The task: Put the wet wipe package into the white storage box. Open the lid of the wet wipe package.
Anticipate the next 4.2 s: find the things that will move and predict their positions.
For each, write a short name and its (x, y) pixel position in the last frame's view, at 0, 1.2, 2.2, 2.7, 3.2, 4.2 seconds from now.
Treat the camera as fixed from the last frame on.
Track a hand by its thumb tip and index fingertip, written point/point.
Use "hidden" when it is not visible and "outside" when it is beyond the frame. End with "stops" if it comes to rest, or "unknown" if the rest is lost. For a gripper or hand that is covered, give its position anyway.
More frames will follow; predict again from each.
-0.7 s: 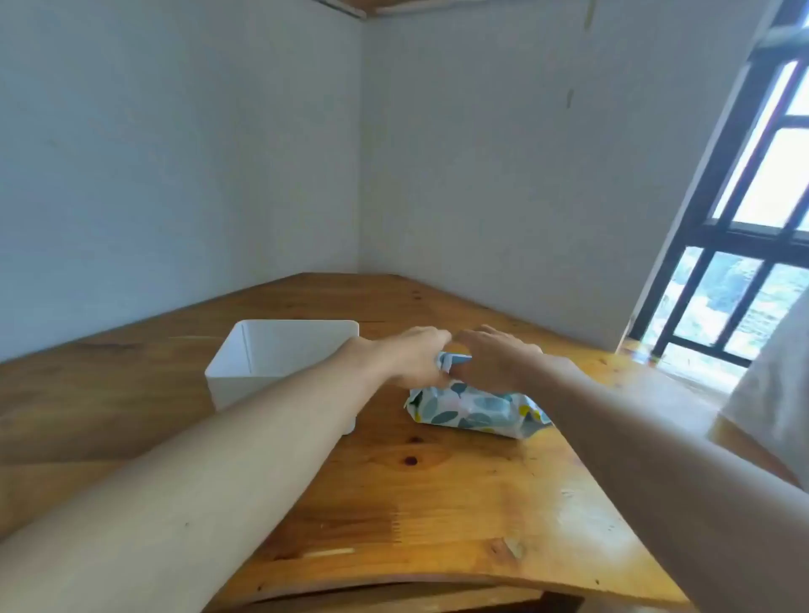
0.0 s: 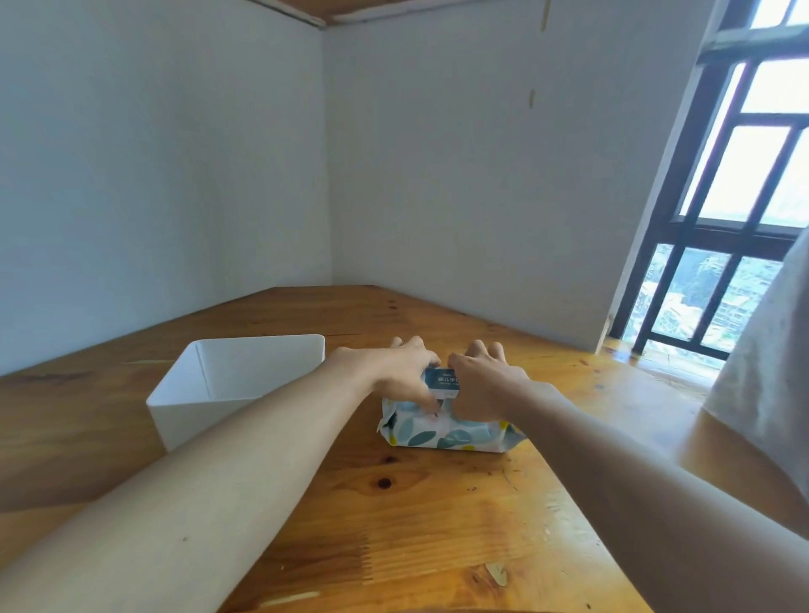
leaf-patterned wet wipe package: (447, 412) (311, 322) (237, 371) (241, 386) (250, 393) (251, 391)
left hand: (444, 411)/(441, 372) (317, 315)/(333, 270) (228, 369)/(238, 343) (228, 398)/(246, 379) (243, 406)/(264, 374) (249, 390)/(253, 364)
right hand: (458, 399)/(454, 371) (305, 297)/(331, 262) (242, 355)/(254, 332) (248, 392)/(253, 376) (276, 416)/(269, 387) (257, 348)/(281, 363)

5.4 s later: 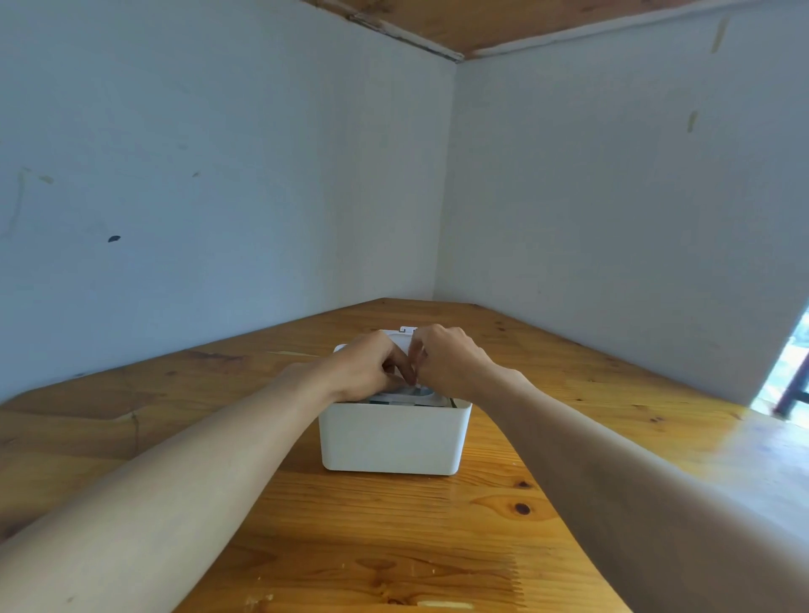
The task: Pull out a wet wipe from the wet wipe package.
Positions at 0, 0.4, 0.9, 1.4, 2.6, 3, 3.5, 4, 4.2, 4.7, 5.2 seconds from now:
white wet wipe: hidden hidden (403, 380) (410, 375) (410, 372) (405, 367) (408, 364) (410, 361) (409, 359) stops
left hand: (410, 383)/(419, 386) (397, 381)/(404, 396) (395, 351)/(392, 368) (405, 374)/(404, 373) (407, 372)/(405, 361) (394, 362)/(393, 358) (391, 373)/(396, 367) (390, 367)/(390, 373) (386, 366)/(382, 366) (374, 356)/(375, 358) (380, 328)/(375, 321)
right hand: (423, 366)/(411, 362) (415, 381)/(414, 381) (419, 379)/(420, 387) (421, 361)/(427, 376) (429, 351)/(425, 353) (418, 351)/(418, 353) (428, 352)/(425, 353) (444, 344)/(437, 358) (446, 346)/(437, 350) (454, 336)/(442, 338) (462, 336)/(449, 339)

